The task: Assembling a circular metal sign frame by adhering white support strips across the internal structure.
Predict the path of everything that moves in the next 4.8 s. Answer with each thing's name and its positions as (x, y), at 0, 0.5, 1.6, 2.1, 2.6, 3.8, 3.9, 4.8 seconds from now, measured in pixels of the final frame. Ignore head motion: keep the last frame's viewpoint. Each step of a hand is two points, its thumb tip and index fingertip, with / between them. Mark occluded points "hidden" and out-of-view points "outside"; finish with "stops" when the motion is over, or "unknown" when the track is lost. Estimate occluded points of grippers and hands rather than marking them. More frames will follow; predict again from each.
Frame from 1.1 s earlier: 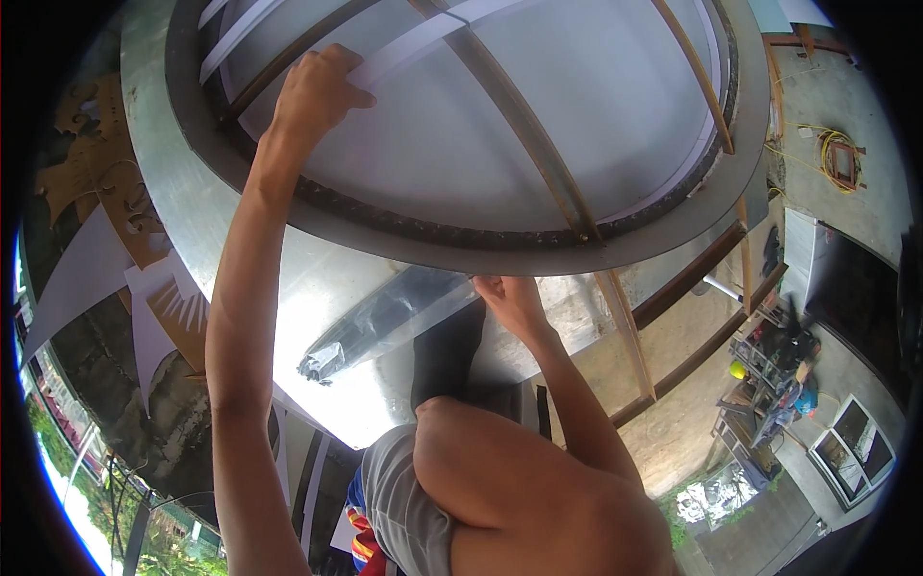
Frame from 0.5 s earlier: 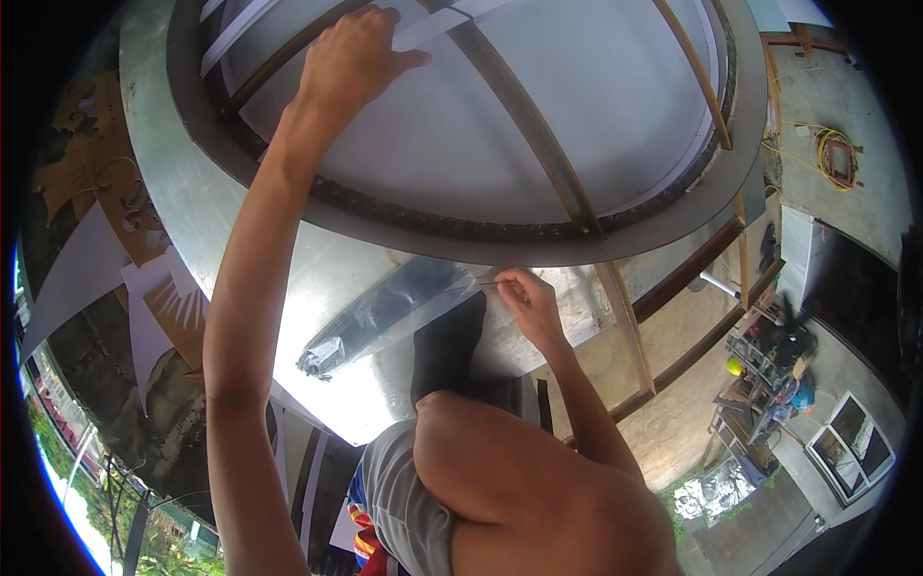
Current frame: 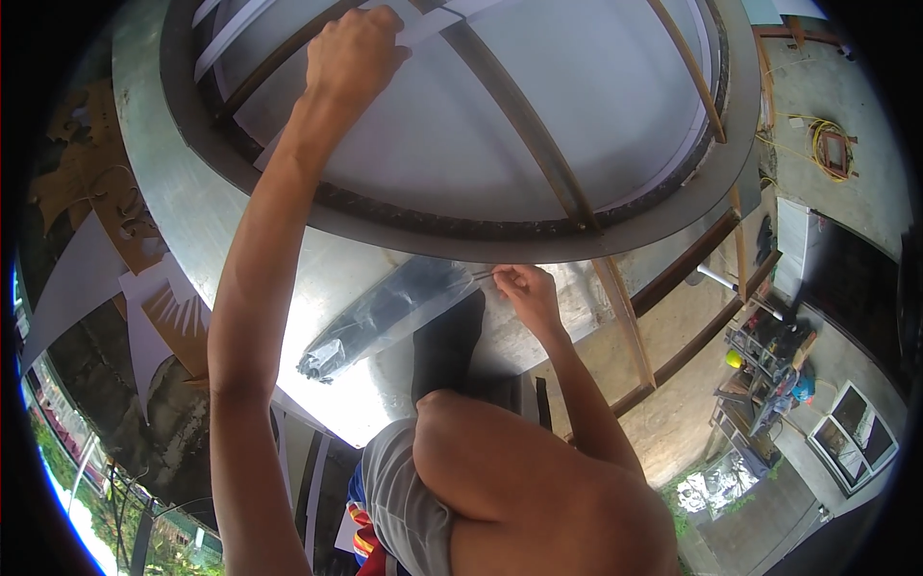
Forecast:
black cable tie: (486, 275) (485, 270) (475, 4) (454, 2) (453, 3) outside outside outside
left hand: (400, 52)/(385, 32) (423, 1)/outside (418, 4)/(426, 1) outside outside/(415, 9) (422, 61)/(420, 30) (415, 58)/(417, 33) outside/(407, 2)
right hand: (496, 273)/(495, 270) (495, 284)/(505, 260) (504, 11)/(487, 20) (500, 50)/(481, 27) (504, 46)/(478, 22) (459, 11)/outside (477, 32)/outside (438, 12)/(437, 6)

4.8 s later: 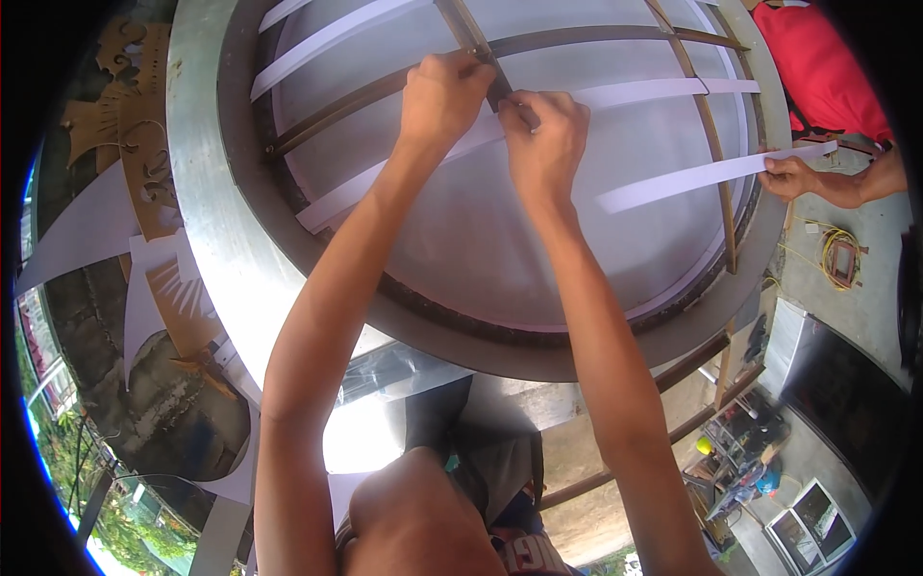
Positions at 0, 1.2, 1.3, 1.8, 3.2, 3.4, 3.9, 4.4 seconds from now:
black cable tie: (492, 75) (494, 62) (495, 62) (538, 75) (516, 76) stops
left hand: (483, 72)/(478, 80) (495, 56)/(490, 65) (495, 56)/(490, 65) (526, 73)/(518, 79) (317, 147)/(314, 143) (309, 147)/(307, 144) stops
right hand: (507, 106)/(507, 98) (527, 128)/(535, 108) (526, 131)/(533, 110) (527, 130)/(525, 112) (477, 386)/(492, 363) (471, 385)/(486, 363) stops

